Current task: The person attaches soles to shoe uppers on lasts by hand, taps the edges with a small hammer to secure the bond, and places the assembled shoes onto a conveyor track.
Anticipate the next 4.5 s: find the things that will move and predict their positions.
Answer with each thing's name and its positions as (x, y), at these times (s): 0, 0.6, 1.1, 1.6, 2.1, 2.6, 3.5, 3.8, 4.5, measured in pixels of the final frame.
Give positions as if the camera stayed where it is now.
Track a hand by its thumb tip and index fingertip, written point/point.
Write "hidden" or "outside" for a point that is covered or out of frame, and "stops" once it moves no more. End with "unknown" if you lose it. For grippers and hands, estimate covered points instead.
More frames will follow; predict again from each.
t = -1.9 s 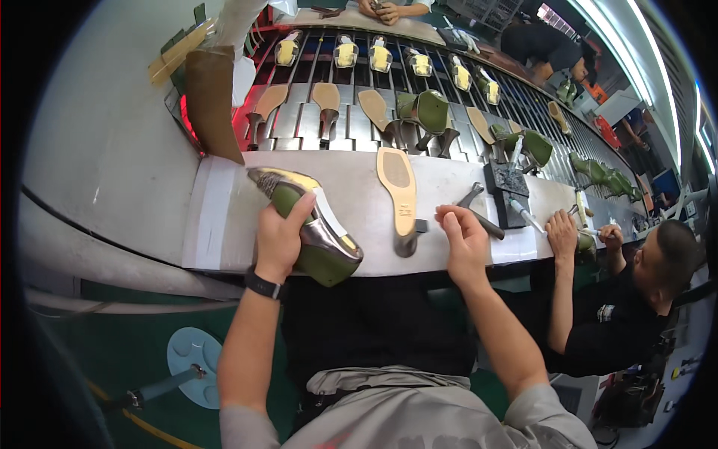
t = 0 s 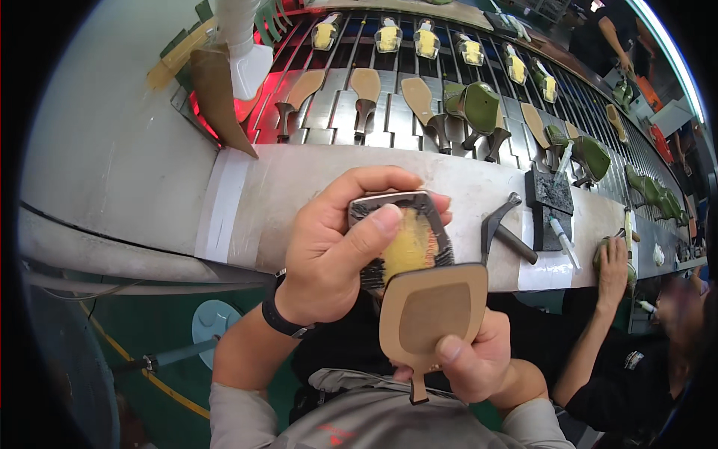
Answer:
green shoe last with metallic upper: (398, 241) (382, 242) (374, 255) (371, 260) (378, 222) (373, 222) (309, 263) (321, 245) (358, 202)
tan sole with metallic heel: (432, 320) (412, 307) (394, 301) (407, 296) (428, 230) (430, 215) (286, 310) (282, 290) (355, 254)
left hand: (394, 206)/(410, 174) (346, 275)/(423, 219) (381, 317)/(412, 231) (390, 310)/(429, 221) (363, 128)/(432, 138) (387, 160)/(424, 124) (277, 257)/(257, 236) (268, 265)/(259, 245) (332, 256)/(336, 234)
right hand: (432, 333)/(404, 326) (420, 314)/(424, 347) (409, 319)/(418, 351) (423, 310)/(409, 337) (462, 215)/(410, 242) (459, 194)/(415, 217) (305, 339)/(309, 326) (316, 302)/(342, 302) (385, 251)/(394, 240)

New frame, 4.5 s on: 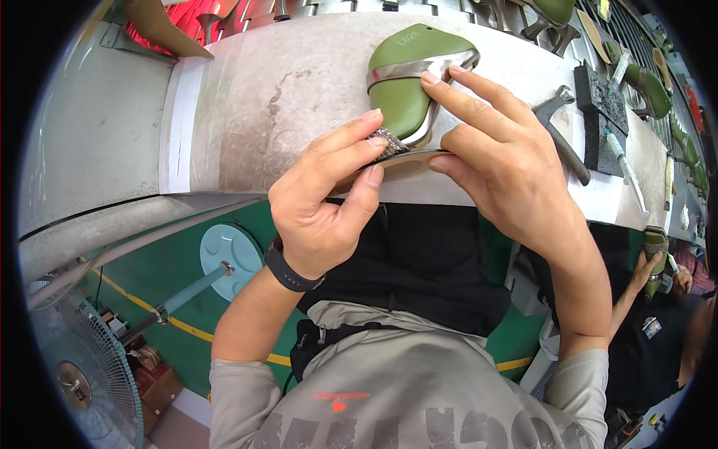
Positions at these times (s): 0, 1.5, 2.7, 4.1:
green shoe last with metallic upper: (409, 88) (384, 119) (319, 124) (382, 143)
tan sole with metallic heel: (406, 164) (458, 139) (342, 137) (413, 113)
left hand: (373, 168)/(379, 136) (390, 53)/(399, 20) (286, 35)/(364, 64) (370, 8)/(406, 26)
right hand: (448, 159)/(466, 145) (489, 147)/(482, 16) (357, 140)/(345, 96) (376, 81)/(421, 111)

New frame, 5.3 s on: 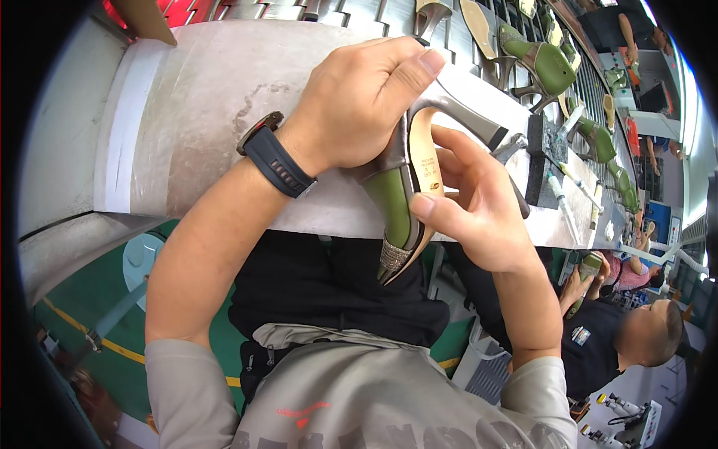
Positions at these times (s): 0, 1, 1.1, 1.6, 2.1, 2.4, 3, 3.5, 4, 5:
green shoe last with metallic upper: (393, 191) (394, 165) (394, 165) (408, 140) (409, 142) (401, 144) (420, 146) (428, 139) (438, 137) (435, 144)
tan sole with metallic heel: (426, 163) (390, 207) (387, 211) (398, 191) (396, 198) (386, 207) (402, 210) (432, 175) (449, 164) (453, 168)
small dark cobbler's hammer: (512, 168) (512, 168) (512, 168) (512, 168) (512, 168) (512, 168) (503, 168) (496, 167) (525, 196) (547, 139)
left hand: (433, 54)/(422, 74) (377, 227)/(380, 161) (382, 229)/(382, 166) (373, 199)/(403, 136) (375, 202)/(406, 147) (384, 209)/(404, 145) (422, 184)/(433, 111) (444, 176)/(455, 81) (451, 152)/(459, 82) (428, 182)/(459, 86)
right hand: (416, 195)/(418, 122) (394, 216)/(409, 129) (393, 216)/(408, 134) (409, 185)/(419, 114) (407, 194)/(417, 122) (406, 186)/(398, 119) (442, 173)/(445, 98) (505, 188)/(508, 149) (522, 179)/(507, 152) (524, 130)/(506, 114)

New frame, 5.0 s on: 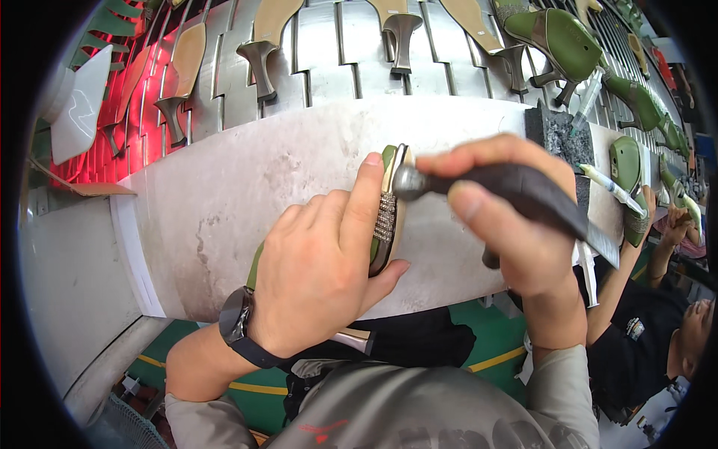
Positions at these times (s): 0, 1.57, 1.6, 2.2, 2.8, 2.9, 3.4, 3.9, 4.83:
green shoe last with metallic upper: (365, 230) (356, 238) (354, 235) (350, 239) (325, 393) (337, 394) (306, 374) (287, 294) (287, 292)
tan sole with metallic heel: (393, 253) (357, 284) (353, 282) (345, 287) (381, 401) (397, 405) (412, 423) (334, 286) (325, 282)
small dark cobbler's hammer: (510, 196) (366, 387) (366, 381) (350, 408) outside hidden outside (416, 431) (391, 422)
left hand: (381, 261)/(371, 147) (386, 223)/(364, 195) (390, 226)/(364, 198) (395, 230)/(349, 206) (411, 394)/(394, 394) (423, 393)/(416, 406) (409, 381)/(430, 409) (380, 325)/(328, 329) (355, 334)/(345, 337)
right hand: (462, 198)/(445, 165) (370, 325)/(368, 315) (358, 327)/(353, 321) (349, 327)/(340, 321) outside outside outside (400, 404)/(404, 389) (397, 394)/(387, 375)

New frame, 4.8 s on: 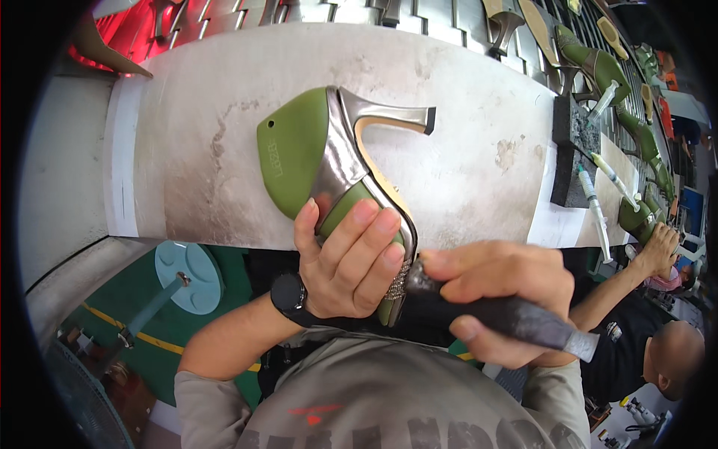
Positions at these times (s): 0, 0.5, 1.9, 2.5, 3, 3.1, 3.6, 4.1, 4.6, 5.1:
green shoe last with metallic upper: (331, 185) (333, 185) (349, 179) (339, 181) (239, 180) (222, 117) outside outside stops
tan sole with metallic heel: (381, 180) (386, 170) (418, 171) (409, 188) (287, 216) (242, 163) (492, 18) (483, 33) hidden hidden
small dark cobbler's hammer: (494, 314) (478, 359) (471, 114) (453, 114) (496, 137) (508, 141) stops
tan sole with metallic heel: hidden hidden hidden hidden hidden hidden hidden hidden (629, 76) outside
left hand: (392, 252)/(400, 239) (402, 248)/(392, 226) (407, 263)/(413, 244) (404, 267)/(409, 249) (239, 308)/(210, 191) (115, 232)/(151, 134) (335, 177)/(324, 125) (335, 190)/(335, 154) (359, 168)/(365, 146) (353, 165)/(358, 157)
right hand: (454, 313)/(455, 280) (439, 359)/(443, 331) (397, 120)/(411, 138) (445, 37)/(428, 60) (496, 166)/(486, 123) (470, 198)/(475, 148) (543, 10)/outside (645, 40)/(645, 34) (636, 88)/(635, 92) (566, 9)/(588, 9)

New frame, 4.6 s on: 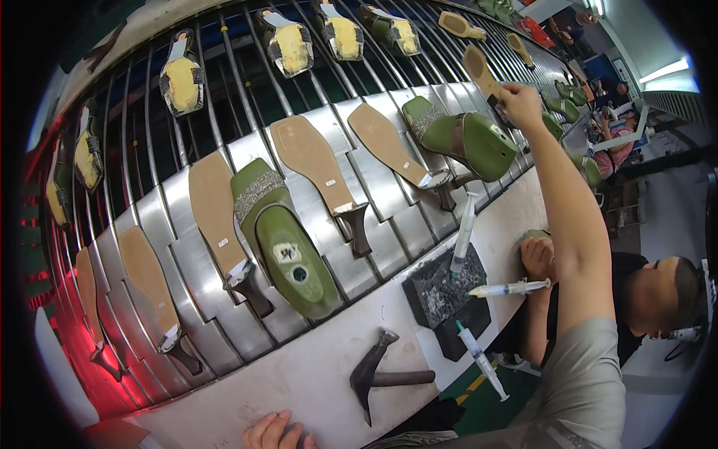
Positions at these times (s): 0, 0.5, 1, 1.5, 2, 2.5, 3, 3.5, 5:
green shoe last with metallic upper: (393, 31) (379, 30) (400, 22) outside outside outside outside (238, 447) outside
tan sole with metallic heel: (485, 76) (385, 21) outside (271, 447) (272, 373) (291, 417) (283, 409) (290, 412) (289, 433)
left hand: (305, 433)/(298, 426) (301, 434)/(300, 433) (315, 426)/(291, 418) outside outside outside/(209, 443) outside outside/(213, 445) outside/(169, 443)
right hand: (498, 86)/(499, 87) (381, 47)/(405, 22) (477, 71)/outside outside (267, 384)/(277, 359) (280, 447)/(294, 438) (275, 444)/(294, 435) (282, 444)/(301, 436) outside

